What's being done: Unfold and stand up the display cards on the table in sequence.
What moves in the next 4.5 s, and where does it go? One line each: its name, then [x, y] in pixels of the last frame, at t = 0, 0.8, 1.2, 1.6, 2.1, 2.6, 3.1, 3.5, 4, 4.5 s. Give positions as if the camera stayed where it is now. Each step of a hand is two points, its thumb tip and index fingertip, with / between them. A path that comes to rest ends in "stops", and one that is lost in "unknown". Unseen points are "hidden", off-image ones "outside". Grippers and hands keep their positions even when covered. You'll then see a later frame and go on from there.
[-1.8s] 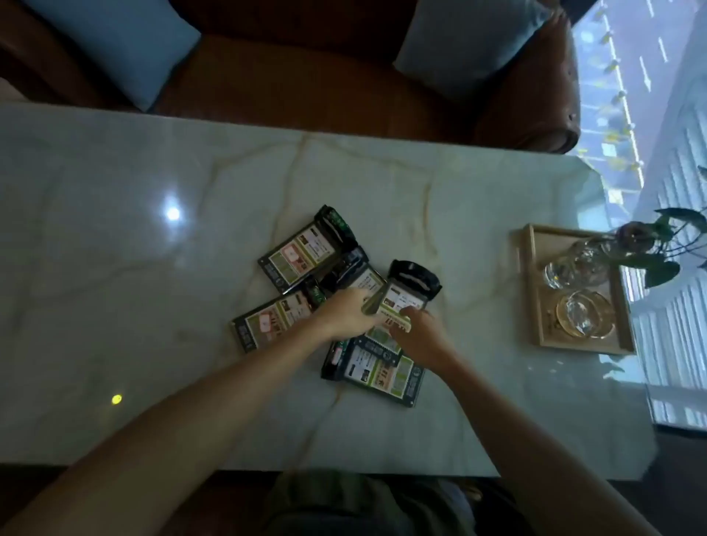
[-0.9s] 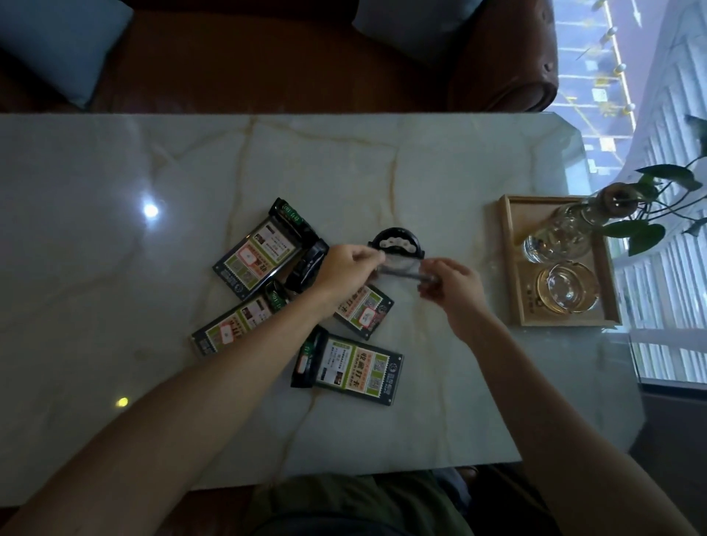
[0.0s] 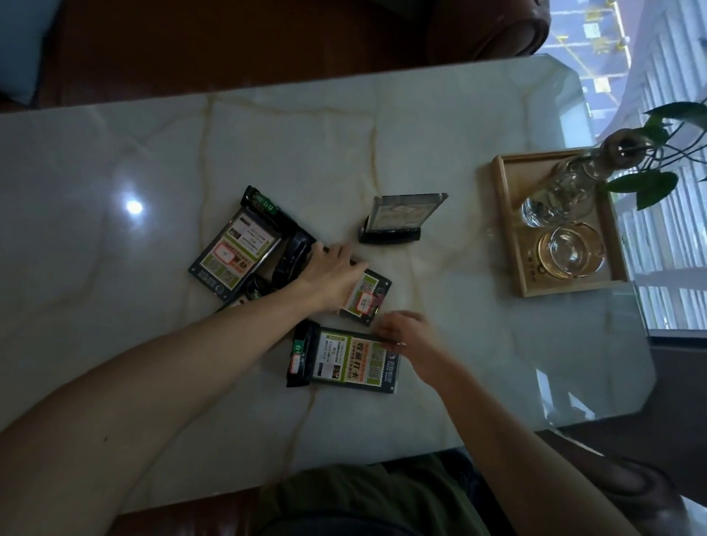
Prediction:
acrylic display card with black base: [348, 285] [398, 269] [393, 275] [397, 269] stops
acrylic display card with black base: [346, 358] [346, 358] [346, 358] [348, 361] [360, 362] [423, 320] [413, 333] stops
acrylic display card with black base: [250, 292] [250, 292] [250, 292] [250, 292] [250, 292] [250, 292] [250, 292] [250, 292] [244, 327] [259, 319]
left hand: [336, 314]/[357, 266] [395, 259]/[400, 236] [377, 273]/[368, 265] [356, 351]/[363, 323] [363, 342]/[367, 338] [401, 320]/[394, 308] [380, 323]/[377, 317] [230, 316]/[215, 297] [224, 379]/[187, 336] [217, 347]/[195, 331]
right hand: [384, 322]/[382, 320] [422, 245]/[421, 240] [410, 268]/[413, 251] [389, 372]/[392, 378] [383, 376]/[383, 372] [448, 318]/[451, 315] [424, 352]/[433, 356] [251, 337]/[251, 328] [244, 348]/[218, 311] [261, 313]/[246, 302]

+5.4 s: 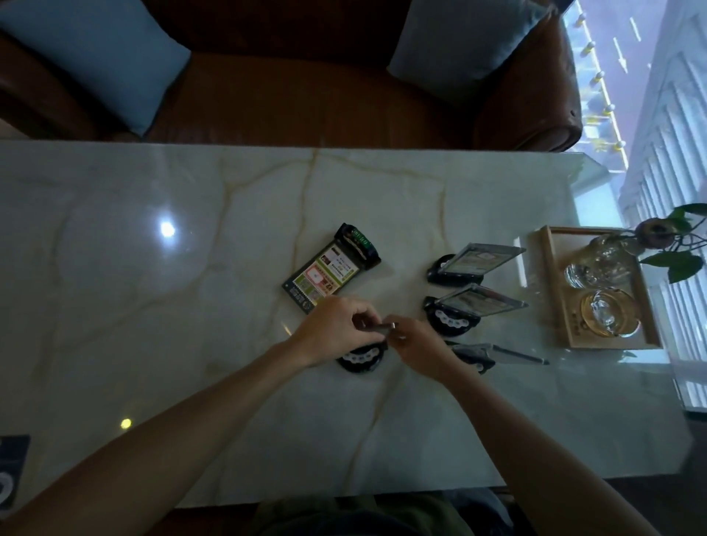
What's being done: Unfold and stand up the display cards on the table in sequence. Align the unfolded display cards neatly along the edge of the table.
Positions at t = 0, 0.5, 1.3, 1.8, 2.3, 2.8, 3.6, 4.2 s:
acrylic display card with black base: [473, 262] [473, 262] [473, 262] [473, 262] [473, 262] [474, 262] [567, 164] [615, 144]
acrylic display card with black base: [470, 306] [470, 306] [470, 306] [470, 306] [470, 306] [472, 309] [510, 191] [548, 151]
acrylic display card with black base: [330, 267] [339, 265] [355, 260] [365, 263] [369, 268] stops
left hand: [385, 338]/[380, 325] [342, 270]/[332, 264] [337, 261]/[330, 252] [353, 235]/[350, 248] [414, 230]/[408, 230] [497, 300]/[499, 286] [541, 170]/[546, 174] [583, 129]/[583, 130]
right hand: [395, 338]/[384, 338] [363, 293]/[365, 290] [364, 265]/[370, 260] [391, 263]/[380, 266] [456, 224]/[450, 223] [504, 259]/[489, 254] [602, 141]/[601, 144] [658, 130]/[647, 125]

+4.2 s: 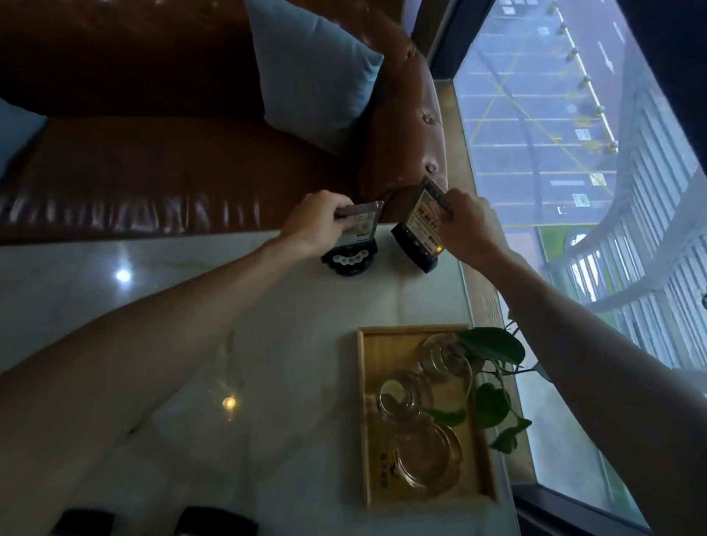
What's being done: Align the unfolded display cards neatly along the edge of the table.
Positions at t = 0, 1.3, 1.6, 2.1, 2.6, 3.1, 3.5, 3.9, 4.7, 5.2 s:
acrylic display card with black base: [215, 524] [215, 524] outside [239, 462] [299, 260] [306, 244] [288, 248] [294, 253] stops
acrylic display card with black base: [83, 524] [83, 524] [83, 524] [83, 524] [83, 524] [83, 524] [83, 524] [83, 524] [41, 530] [82, 377]
acrylic display card with black base: [88, 418] [88, 418] [84, 418] [93, 402] [204, 279] [226, 250] [215, 252] stops
left hand: [352, 220]/[356, 220] outside/[8, 406] outside/[3, 438] [11, 426]/[35, 416] [165, 267]/[191, 260] [211, 237]/[224, 227] [116, 295]/[125, 263] outside outside outside
right hand: [450, 215]/[445, 205] [62, 527]/[96, 464] outside [186, 503]/[189, 512] [265, 244]/[280, 251] [284, 220]/[291, 226] [226, 260]/[253, 234] outside/[28, 426] outside [60, 375]/[48, 374]

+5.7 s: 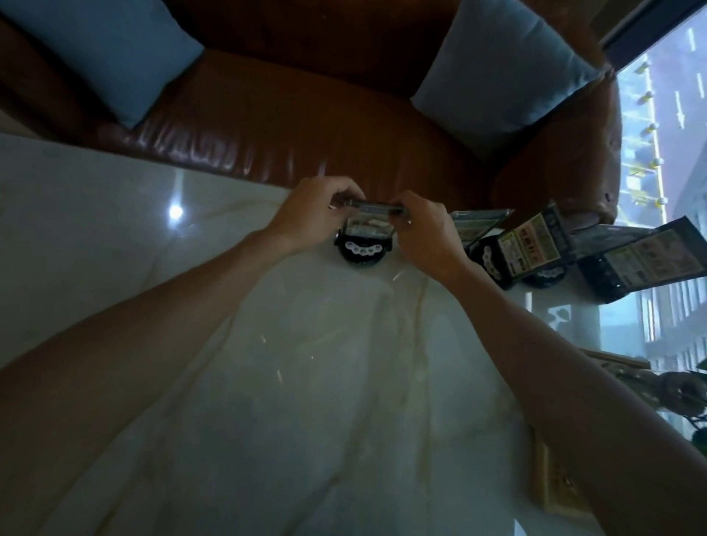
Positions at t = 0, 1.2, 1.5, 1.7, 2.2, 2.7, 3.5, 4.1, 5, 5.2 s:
acrylic display card with black base: [644, 260] [644, 260] [644, 260] [645, 260] [633, 264] [627, 274] [648, 254] [659, 254] [684, 249] [684, 249]
acrylic display card with black base: [585, 245] [585, 245] [585, 245] [585, 245] [585, 252] [598, 250] [627, 237] [642, 240] [655, 233] [655, 233]
acrylic display card with black base: [525, 246] [525, 246] [525, 246] [525, 246] [525, 246] [525, 246] [525, 246] [525, 246] [547, 253] [551, 245]
acrylic display card with black base: [367, 230] [397, 219] stops
left hand: [356, 209]/[361, 205] [452, 200]/[448, 177] [596, 208]/[590, 191] [662, 234]/[655, 210] [618, 239]/[618, 239] [624, 233]/[631, 232] [639, 218]/[648, 218] [639, 219]/[649, 220] [543, 220]/[560, 217] [541, 205]/[550, 205]
right hand: [401, 215]/[391, 209] [537, 209]/[530, 184] outside outside outside/[704, 222] [699, 263]/[693, 251] outside outside/[703, 238] [573, 256]/[572, 235] [577, 223]/[569, 223]

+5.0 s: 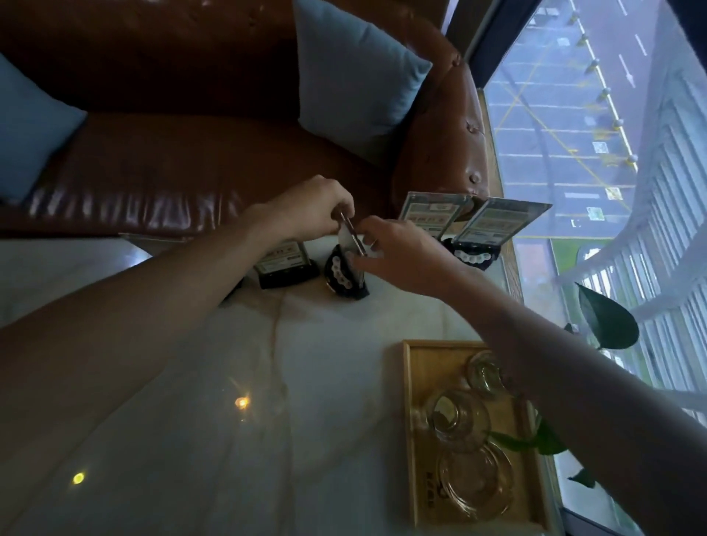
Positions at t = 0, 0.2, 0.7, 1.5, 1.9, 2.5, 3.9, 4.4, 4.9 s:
acrylic display card with black base: [349, 256] [352, 248] [355, 226] [350, 222] [346, 213] stops
acrylic display card with black base: [166, 248] [166, 248] [166, 248] [166, 248] [166, 248] [166, 248] [166, 248] [162, 270] [149, 277]
acrylic display card with black base: [283, 261] [283, 261] [283, 261] [283, 261] [256, 254] [241, 266] [251, 220] [202, 220] [202, 220]
left hand: [339, 225]/[356, 218] [333, 210]/[343, 207] [338, 197]/[345, 192] [326, 216]/[323, 199] [256, 246]/[264, 235] [262, 267]/[260, 265] [261, 200]/[263, 199] [153, 250]/[151, 231] [158, 283]/[152, 261]
right hand: [353, 258]/[357, 235] [357, 222]/[357, 223] [382, 198]/[364, 197] [372, 195]/[360, 185] [285, 236]/[279, 229] [279, 231]/[266, 207] [300, 195]/[299, 190] [173, 254]/[181, 237] [178, 263]/[175, 261]

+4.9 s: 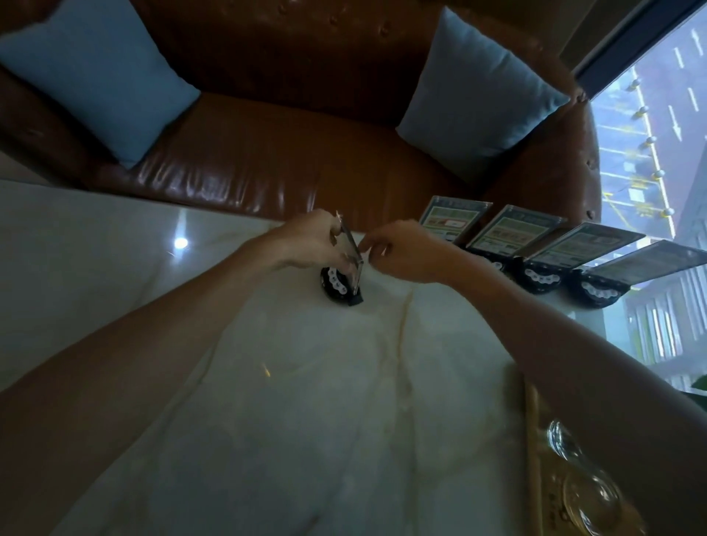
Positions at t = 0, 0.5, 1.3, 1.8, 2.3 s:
acrylic display card with black base: [345, 263] [345, 260] [376, 224] stops
left hand: [358, 271]/[343, 248] [324, 252]/[323, 219] [359, 196]/[360, 192] [357, 193]/[361, 191] [360, 198]/[362, 195]
right hand: [375, 255]/[361, 251] [346, 260]/[351, 250] [406, 193]/[394, 195] stops

